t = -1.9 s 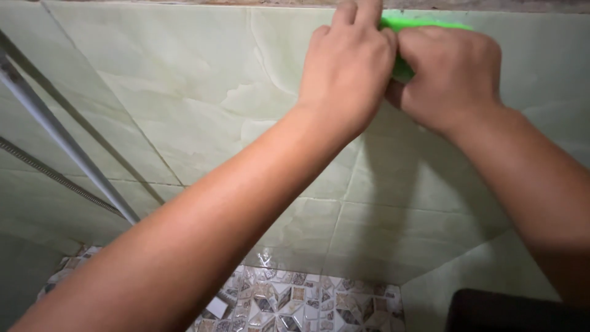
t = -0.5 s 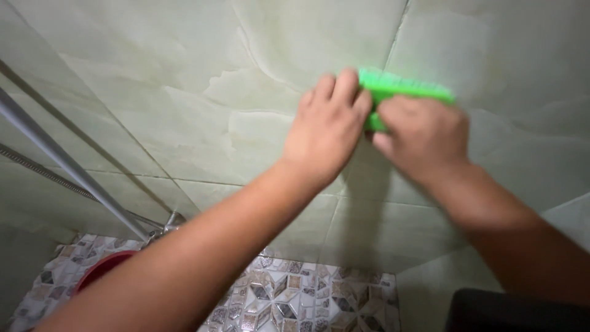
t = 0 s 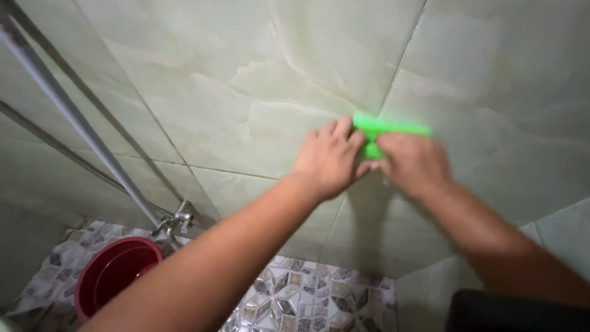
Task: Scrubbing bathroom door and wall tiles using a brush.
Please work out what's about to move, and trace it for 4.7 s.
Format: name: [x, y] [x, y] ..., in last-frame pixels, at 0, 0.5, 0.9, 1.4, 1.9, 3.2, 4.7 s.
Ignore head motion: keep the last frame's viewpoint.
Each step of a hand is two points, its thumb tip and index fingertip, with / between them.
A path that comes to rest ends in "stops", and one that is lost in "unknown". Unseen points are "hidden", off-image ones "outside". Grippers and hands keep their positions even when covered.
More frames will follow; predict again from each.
green hand scrub brush: [385, 134] [427, 53] [396, 109] [316, 160] [291, 226] [149, 36] [181, 127]
left hand: [374, 166]/[356, 139] [411, 94]/[390, 62] [384, 140]/[362, 127] [332, 180]/[312, 183] [288, 226]/[291, 232] [176, 45]/[147, 47] [161, 112]/[174, 117]
right hand: [374, 164]/[385, 151] [406, 97]/[429, 91] [379, 138]/[394, 133] [324, 182]/[333, 152] [337, 288]/[276, 233] [403, 199]/[398, 186] [413, 179]/[406, 167]

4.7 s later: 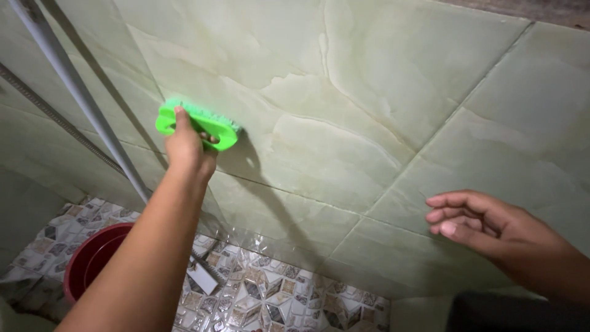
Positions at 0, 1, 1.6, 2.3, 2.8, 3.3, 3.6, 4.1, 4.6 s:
green hand scrub brush: [198, 125] [230, 114] [272, 106] [300, 89] [305, 114] [235, 88] [319, 122] [287, 105] [400, 178]
left hand: [179, 108]/[192, 114] [234, 100]/[212, 106] [292, 124]/[262, 111] [302, 124]/[288, 98] [311, 139]/[299, 115] [260, 102]/[234, 102] [353, 151]/[316, 132] [316, 124]/[281, 110] [425, 220]/[415, 201]
right hand: [447, 224]/[437, 207] [437, 226]/[428, 210] [443, 231]/[435, 216] [429, 232]/[421, 213] [431, 238]/[423, 221] [436, 239]/[427, 224] [439, 231]/[427, 212] [468, 214]/[457, 206] [391, 215]/[396, 189]

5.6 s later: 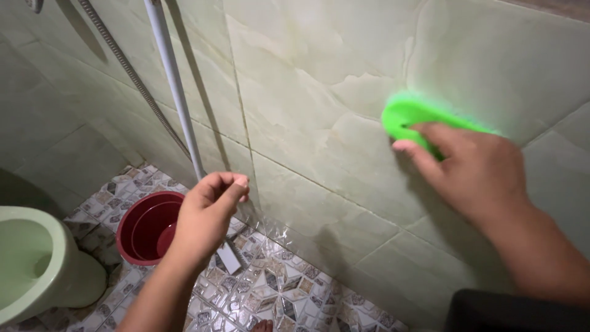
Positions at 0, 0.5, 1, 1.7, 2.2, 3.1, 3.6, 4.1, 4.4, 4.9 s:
green hand scrub brush: [433, 127] [428, 96] [386, 86] [296, 121] [269, 123] [256, 63] [287, 75] [341, 98] [336, 153] [369, 176]
left hand: [243, 182]/[245, 185] [219, 204]/[222, 204] [181, 210]/[188, 210] [127, 196]/[136, 196] [98, 202]/[107, 203] [85, 210]/[97, 210] [85, 205]/[96, 206] [104, 194]/[115, 197] [113, 189]/[123, 190] [142, 189]/[152, 190]
right hand: [396, 157]/[412, 138] [387, 129]/[412, 113] [359, 110]/[382, 98] [268, 139]/[287, 132] [244, 137]/[261, 132] [230, 84]/[259, 90] [259, 91]/[285, 87] [312, 121]/[339, 126] [313, 169]/[336, 175] [346, 193]/[373, 201]

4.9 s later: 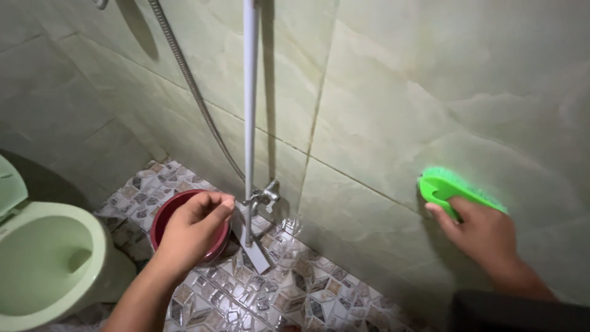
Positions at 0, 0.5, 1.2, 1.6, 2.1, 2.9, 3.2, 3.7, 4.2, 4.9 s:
green hand scrub brush: [458, 195] [518, 209] outside [576, 227] [542, 226] [484, 146] [415, 75] [312, 22] [304, 107] [340, 49]
long-handled grey floor brush: [250, 111] [250, 111] [250, 111] [250, 111] [250, 111] [250, 111] [250, 111] [250, 111] [250, 111] [258, 97]
left hand: [227, 204]/[232, 203] [282, 210]/[282, 209] [323, 224]/[322, 222] [323, 224]/[320, 223] [312, 243]/[310, 240] [244, 224]/[244, 224] [188, 213]/[193, 214] [116, 208]/[125, 207] [148, 165]/[151, 166] [262, 52]/[246, 48]
right hand: [431, 211]/[461, 221] [482, 227]/[509, 231] [556, 230]/[569, 224] [540, 244]/[551, 240] [508, 243]/[515, 234] [447, 172]/[467, 168] [387, 99]/[414, 100] [286, 46]/[316, 45] [276, 122]/[293, 120] [311, 68]/[339, 74]

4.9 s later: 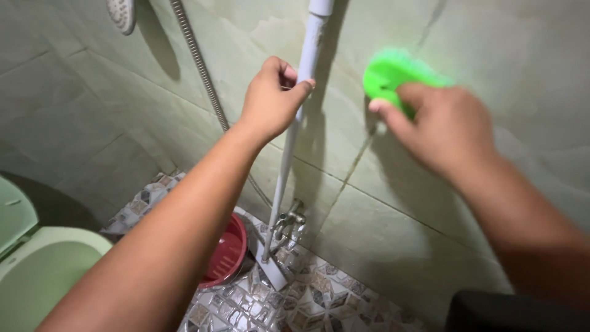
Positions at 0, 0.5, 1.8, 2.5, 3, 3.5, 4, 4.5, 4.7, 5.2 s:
green hand scrub brush: [407, 83] [365, 118] [363, 117] [380, 175] [414, 198] [404, 149] [327, 38] outside outside outside
long-handled grey floor brush: [294, 124] [216, 156] [167, 218] [168, 216] [218, 217] [233, 252] [123, 224] [101, 225] [101, 223] [111, 215]
left hand: [311, 83]/[291, 77] [233, 124]/[232, 128] [184, 193]/[176, 221] [182, 186]/[175, 212] [246, 194]/[238, 219] [259, 228]/[249, 255] [127, 190]/[122, 217] [84, 192]/[69, 215] [82, 190]/[68, 212] [91, 183]/[79, 203]
right hand: [375, 105]/[401, 108] [345, 139]/[364, 132] [345, 141]/[364, 136] [381, 166]/[378, 181] [419, 160]/[402, 194] [406, 159]/[396, 154] [311, 56]/[322, 40] outside [183, 4]/outside [194, 22]/[216, 17]

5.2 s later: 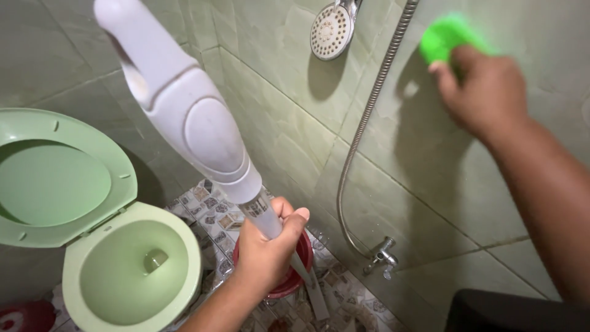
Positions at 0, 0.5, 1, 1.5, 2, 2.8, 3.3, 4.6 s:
green hand scrub brush: [456, 48] [444, 89] [469, 121] [480, 156] [552, 153] outside outside outside
long-handled grey floor brush: [277, 235] [277, 229] [292, 198] [302, 203] [295, 204] [366, 194] [403, 193] [442, 208]
left hand: [303, 214]/[290, 233] [304, 210]/[289, 228] [318, 180]/[308, 197] [327, 179]/[318, 197] [314, 178]/[308, 196] [387, 171]/[379, 188] [425, 172]/[418, 186] [468, 190]/[458, 196]
right hand: [434, 68]/[454, 67] [423, 106]/[439, 105] [440, 138]/[452, 139] [451, 171]/[461, 168] [512, 169]/[519, 152] outside outside outside

